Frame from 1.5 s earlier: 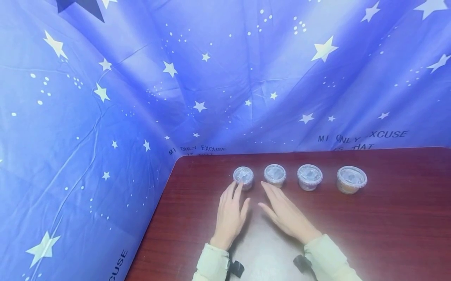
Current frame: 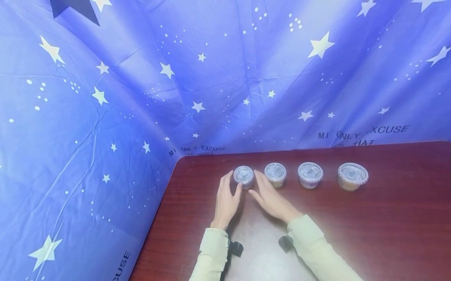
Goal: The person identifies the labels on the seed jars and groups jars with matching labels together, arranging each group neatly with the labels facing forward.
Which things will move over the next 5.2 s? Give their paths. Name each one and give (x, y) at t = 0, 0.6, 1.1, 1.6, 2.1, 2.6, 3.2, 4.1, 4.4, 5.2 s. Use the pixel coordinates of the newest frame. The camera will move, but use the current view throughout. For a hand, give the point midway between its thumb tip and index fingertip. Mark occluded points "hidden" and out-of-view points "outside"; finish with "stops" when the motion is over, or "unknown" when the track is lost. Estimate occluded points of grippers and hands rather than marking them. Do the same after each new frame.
seed jar with purple label: (244, 177) (243, 176) (243, 177) (242, 178) (241, 179) (242, 182) (248, 187) (257, 193) (260, 194) (265, 195)
left hand: (239, 178) (241, 176) (241, 177) (240, 178) (240, 178) (240, 181) (244, 183) (253, 188) (255, 188) (262, 188)
right hand: (256, 181) (254, 179) (253, 178) (252, 178) (252, 177) (252, 180) (258, 183) (270, 188) (274, 189) (277, 189)

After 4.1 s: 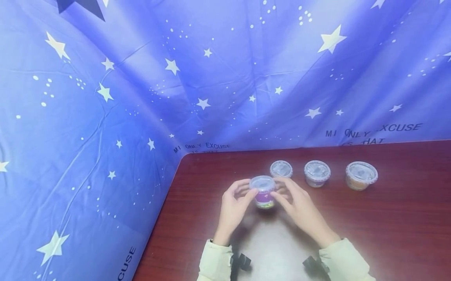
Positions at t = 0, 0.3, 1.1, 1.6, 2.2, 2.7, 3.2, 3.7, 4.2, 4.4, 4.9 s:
seed jar with purple label: (263, 192) (266, 193) (271, 194) (274, 196) (277, 196) (280, 193) (279, 194) (279, 194) (277, 194) (278, 194) (279, 197)
left hand: (258, 186) (261, 187) (267, 187) (271, 187) stops
right hand: (277, 187) (281, 188) (283, 188) (285, 188) stops

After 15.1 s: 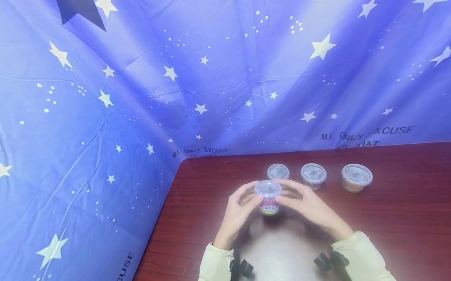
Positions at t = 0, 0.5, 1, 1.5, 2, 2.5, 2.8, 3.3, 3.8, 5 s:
left hand: (264, 191) (263, 192) (264, 195) (266, 196) (267, 197) (268, 197) (265, 193) (264, 187) (265, 181) (271, 176)
right hand: (280, 190) (276, 192) (277, 196) (278, 198) (278, 200) (278, 201) (282, 194) (288, 185) (289, 177) (285, 174)

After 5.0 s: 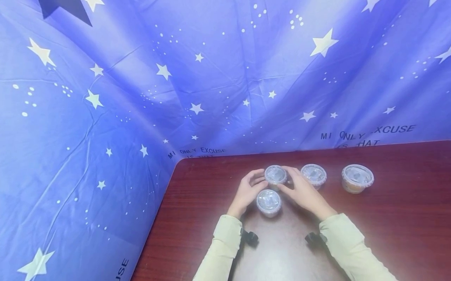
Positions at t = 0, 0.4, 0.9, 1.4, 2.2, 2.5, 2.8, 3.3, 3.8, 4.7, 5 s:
seed jar with yellow label: (276, 177) (275, 177) (273, 176) (272, 173) (270, 175) (270, 177) (272, 181) (274, 187) (274, 195) stops
left hand: (269, 177) (271, 177) (269, 175) (268, 173) (265, 174) (265, 176) (265, 179) (266, 183) (268, 189) (273, 191) (272, 191)
right hand: (284, 176) (283, 177) (280, 176) (281, 171) (280, 173) (281, 174) (283, 177) (287, 181) (290, 187) stops

